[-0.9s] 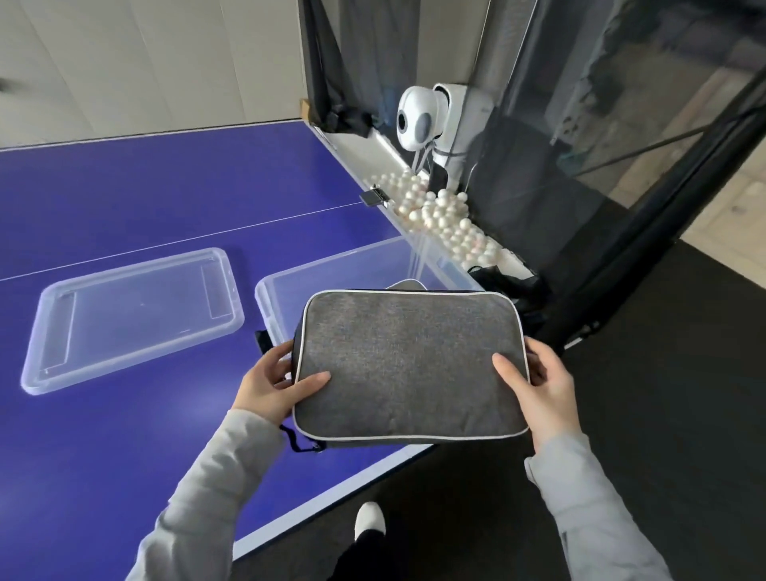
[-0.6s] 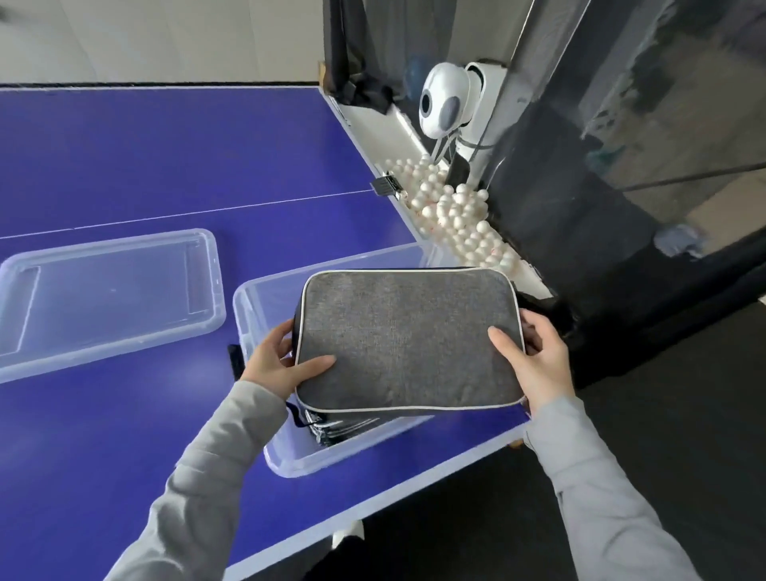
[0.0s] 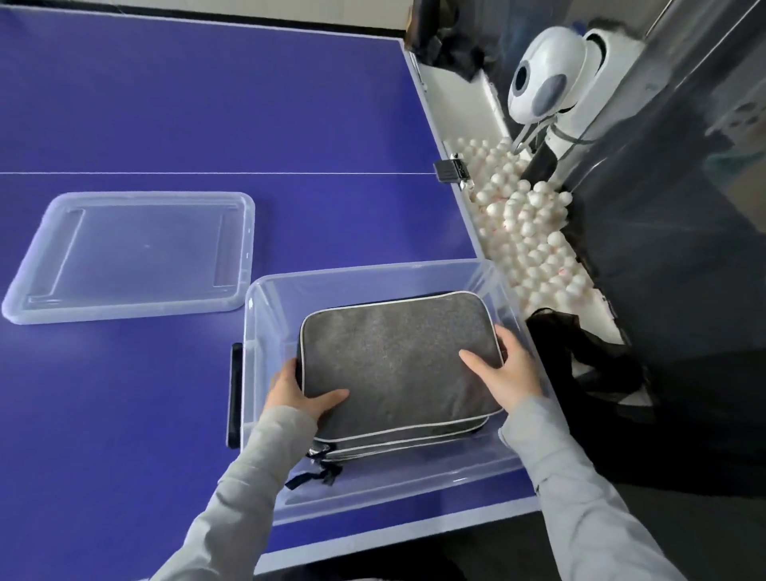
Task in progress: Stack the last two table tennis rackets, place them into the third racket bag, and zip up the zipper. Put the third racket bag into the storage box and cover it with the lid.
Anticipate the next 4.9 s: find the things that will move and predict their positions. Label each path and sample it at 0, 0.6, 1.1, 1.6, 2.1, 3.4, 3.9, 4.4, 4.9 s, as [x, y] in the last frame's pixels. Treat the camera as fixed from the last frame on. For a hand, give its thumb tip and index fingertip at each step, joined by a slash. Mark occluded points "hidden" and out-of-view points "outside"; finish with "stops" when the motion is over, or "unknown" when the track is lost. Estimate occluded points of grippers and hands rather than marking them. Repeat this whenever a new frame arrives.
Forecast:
clear plastic box lid: [141, 252] [141, 252] [141, 252] [141, 252] [141, 252] [138, 249] [101, 245] [266, 269] [406, 359]
left hand: [354, 396]/[311, 362] [353, 407]/[307, 373] [358, 406]/[305, 371] [332, 378]/[291, 348] [48, 352]/[33, 340] [52, 283]/[11, 280] [0, 301]/outside [150, 336]/[103, 325] [308, 428]/[251, 403]
right hand: [461, 354]/[478, 331] [452, 379]/[479, 334] [453, 380]/[480, 336] [460, 370]/[489, 332] [242, 297]/[277, 270] [213, 271]/[249, 259] [201, 245]/[234, 222] [400, 298]/[432, 268] [534, 394]/[557, 361]

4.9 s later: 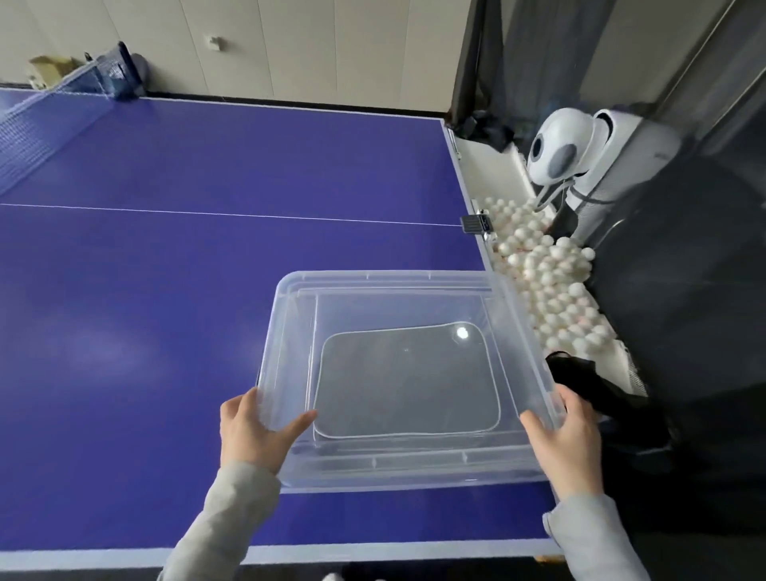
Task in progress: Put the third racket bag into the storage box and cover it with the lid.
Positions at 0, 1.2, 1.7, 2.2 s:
right hand: [526, 414]/[551, 386] [508, 397]/[552, 381] stops

